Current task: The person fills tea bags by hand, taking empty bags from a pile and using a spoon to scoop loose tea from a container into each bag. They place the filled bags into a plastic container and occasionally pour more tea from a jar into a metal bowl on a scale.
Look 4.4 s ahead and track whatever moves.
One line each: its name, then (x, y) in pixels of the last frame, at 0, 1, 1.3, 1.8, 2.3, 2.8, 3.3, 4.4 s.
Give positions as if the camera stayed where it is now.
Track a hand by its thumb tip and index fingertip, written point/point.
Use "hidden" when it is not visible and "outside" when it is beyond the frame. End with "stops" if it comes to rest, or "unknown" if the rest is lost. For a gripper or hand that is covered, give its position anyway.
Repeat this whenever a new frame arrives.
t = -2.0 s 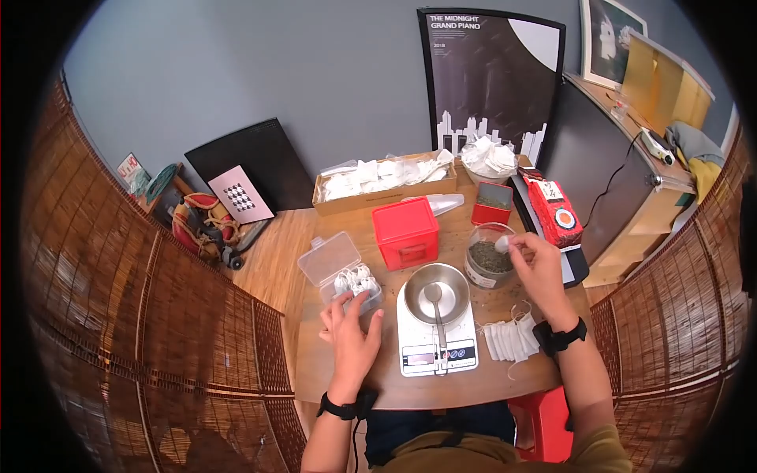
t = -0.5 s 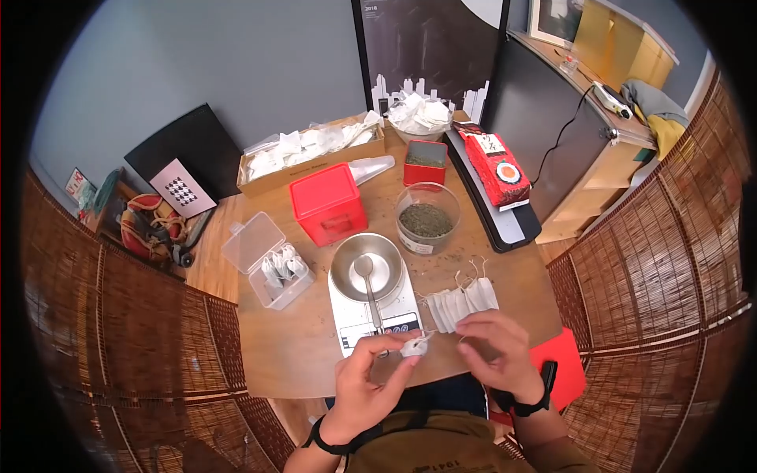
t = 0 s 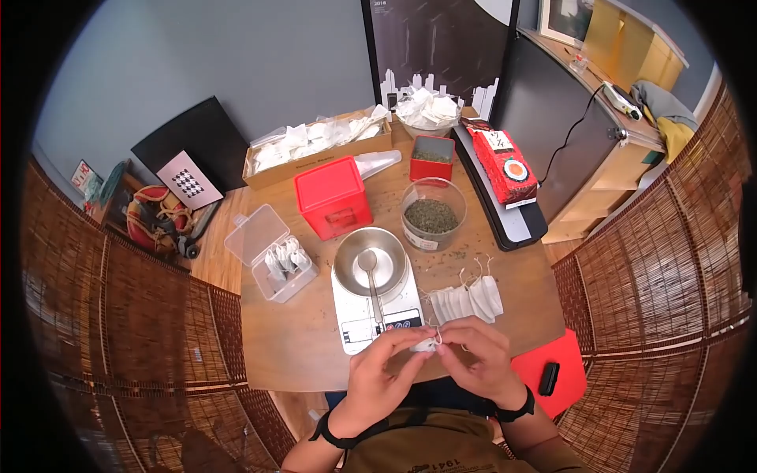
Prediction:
white drawstring tea bag: (425, 344) (432, 349) (432, 354) (427, 347) (422, 353) (420, 349) (414, 335) (451, 196)
left hand: (428, 355)/(417, 333) (426, 355)/(422, 333) (421, 349)/(428, 341) (413, 347)/(420, 335) (411, 345)/(417, 338) (408, 348)/(408, 342) (414, 354)/(407, 327) (332, 320)/(318, 301)
right hand: (439, 347)/(442, 337) (441, 343)/(450, 334) (440, 346)/(449, 339) (432, 349)/(437, 338) (433, 347)/(435, 339) (434, 348)/(435, 340) (430, 347)/(432, 331) (464, 209)/(467, 195)

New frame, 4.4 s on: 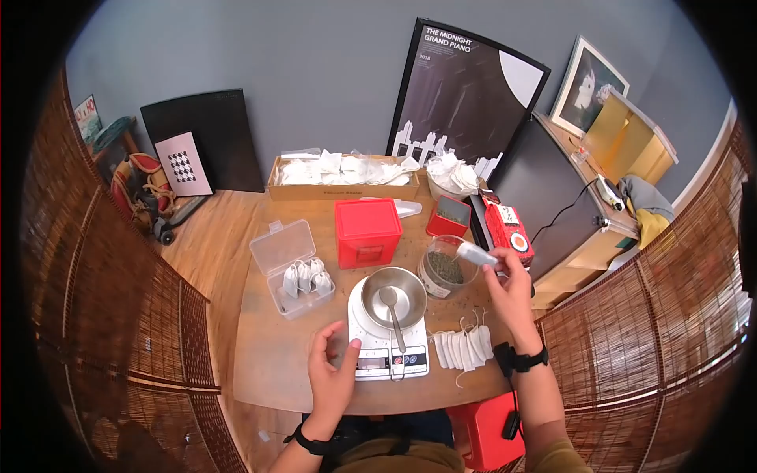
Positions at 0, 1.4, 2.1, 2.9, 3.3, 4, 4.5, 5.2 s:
white drawstring tea bag: (475, 254) (463, 254) (468, 247) (462, 255) (467, 257) (492, 265) (497, 336) (499, 335)
white drawstring tea bag: (290, 281) (290, 281) (290, 281) (290, 281) (292, 279) (289, 279) (365, 297) (438, 350)
left hand: (359, 344)/(344, 325) (354, 344)/(342, 329) (346, 339)/(336, 326) (329, 320)/(312, 303) (318, 307)/(296, 281) (314, 308)/(289, 279) (379, 339)/(368, 300) (433, 392)/(439, 351)
right hand: (484, 267)/(488, 256) (476, 251)/(475, 246) (486, 239)/(485, 238) (480, 252)/(481, 250) (483, 263)/(484, 263) (505, 277)/(505, 274) (497, 364)/(500, 353) (476, 364)/(483, 350)

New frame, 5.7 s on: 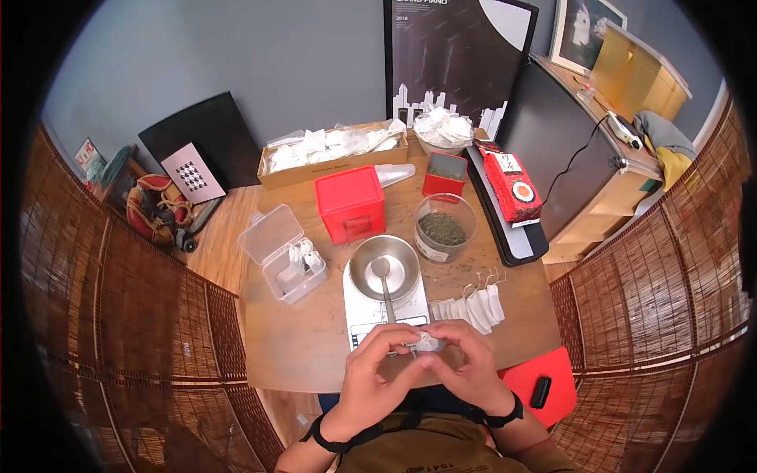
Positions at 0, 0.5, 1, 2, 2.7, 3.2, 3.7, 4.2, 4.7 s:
white drawstring tea bag: (425, 343) (436, 367) (442, 350) (438, 353) (447, 361) (438, 352) (435, 349) (416, 344) (473, 214)
left hand: (423, 357)/(417, 338) (409, 329)/(410, 323) (436, 359)/(434, 348) (429, 358)/(428, 353) (434, 362)/(447, 348) (431, 356)/(435, 346) (421, 348)/(422, 340) (429, 359)/(419, 324) (365, 323)/(348, 298)
right hand: (422, 357)/(430, 331) (434, 382)/(439, 350) (438, 363)/(452, 339) (451, 350)/(448, 342) (455, 350)/(452, 342) (453, 354)/(449, 345) (450, 351)/(451, 333) (428, 354)/(433, 328) (488, 220)/(500, 202)

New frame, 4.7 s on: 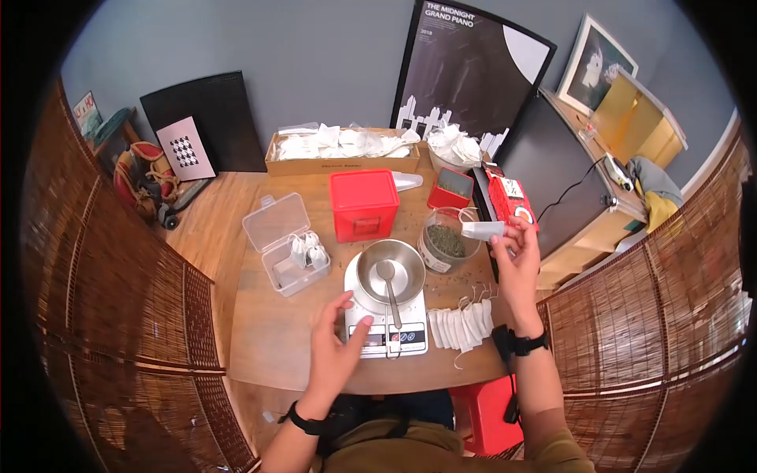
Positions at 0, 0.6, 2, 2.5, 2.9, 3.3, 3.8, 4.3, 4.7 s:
white drawstring tea bag: (483, 231) (459, 228) (460, 226) (461, 222) (465, 218) (465, 221) (463, 231) (468, 225) (476, 227)
white drawstring tea bag: hidden hidden (299, 247) (299, 247) (299, 247) (299, 247) (301, 250) (304, 252) (309, 273)
left hand: (370, 324)/(354, 297) (342, 310)/(329, 298) (347, 315)/(337, 304) (347, 316)/(338, 307) (344, 315)/(335, 306) (338, 305)/(329, 295) (338, 278)/(328, 253) (323, 271)/(311, 250) (322, 280)/(312, 266)
right hand: (496, 238)/(508, 223) (472, 227)/(476, 219) (473, 218)/(473, 215) (474, 215)/(475, 213) (475, 213)/(475, 209) (480, 214)/(479, 208) (477, 227)/(475, 221) (481, 221)/(480, 215) (489, 225)/(488, 221)

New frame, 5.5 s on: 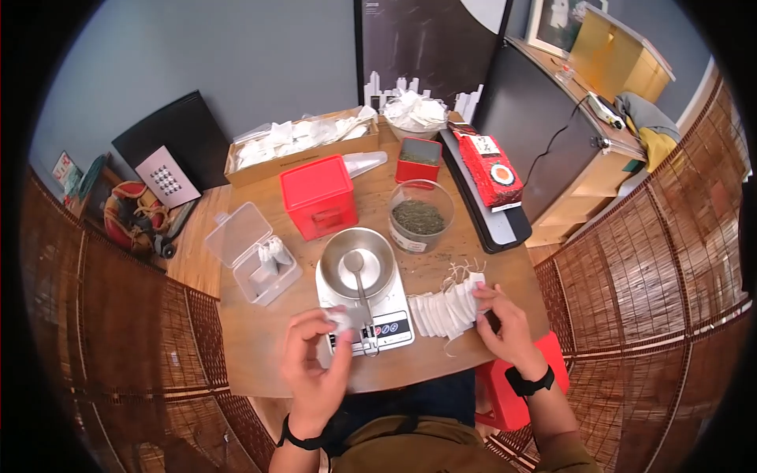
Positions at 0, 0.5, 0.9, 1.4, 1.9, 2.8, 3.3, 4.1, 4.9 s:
white drawstring tea bag: (343, 320) (424, 356) (432, 352) (432, 350) (436, 352) (432, 344) (431, 347) (419, 339) (439, 205)
left hand: (345, 334)/(331, 326) (424, 368)/(424, 341) (425, 359)/(423, 347) (421, 353)/(421, 348) (421, 352)/(429, 339) (421, 352)/(418, 341) (423, 357)/(423, 345) (415, 357)/(406, 324) (307, 319)/(288, 303)
right hand: (481, 317)/(483, 310) (434, 360)/(437, 347) (439, 350)/(444, 344) (443, 348)/(448, 343) (445, 345)/(447, 339) (444, 346)/(446, 340) (443, 347)/(440, 340) (428, 354)/(433, 330) (450, 203)/(454, 188)

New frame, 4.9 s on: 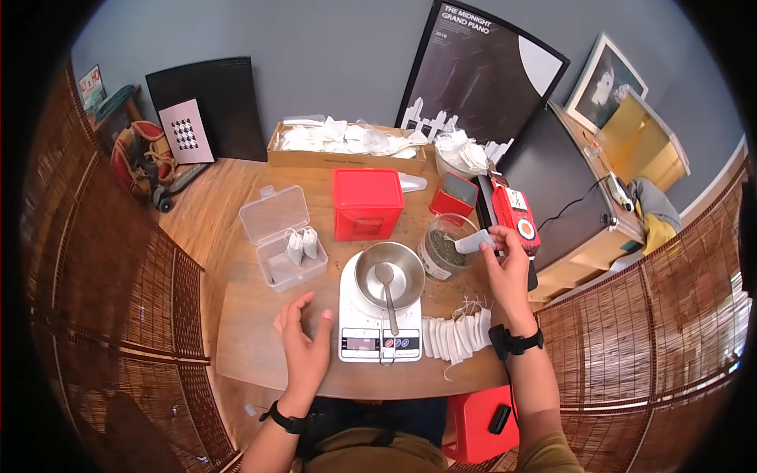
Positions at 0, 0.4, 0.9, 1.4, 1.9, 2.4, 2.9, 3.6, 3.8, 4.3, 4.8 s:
white drawstring tea bag: (473, 242) (469, 229) (464, 229) (462, 235) (468, 232) (465, 235) (475, 233) (509, 278) (497, 319) (501, 325) (501, 325)
white drawstring tea bag: (295, 246) (295, 246) (295, 246) (295, 246) (295, 246) (295, 246) (294, 244) (301, 258) (353, 282) (461, 362) (451, 368)
left hand: (329, 317)/(313, 297) (331, 319)/(319, 301) (335, 320)/(325, 304) (335, 320)/(325, 305) (332, 319)/(322, 304) (320, 283)/(306, 264) (318, 272)/(298, 247) (320, 290)/(307, 262) (354, 315)/(348, 286) (456, 384)/(462, 361) (446, 375)/(450, 364)
right hand: (484, 243)/(490, 231) (486, 230)/(491, 221) (479, 229)/(483, 221) (473, 232)/(476, 224) (488, 228)/(489, 227) (483, 235)/(483, 233) (489, 239)/(489, 236) (524, 290)/(521, 289) (502, 340)/(504, 336) (478, 369)/(481, 359) (454, 375)/(456, 366)

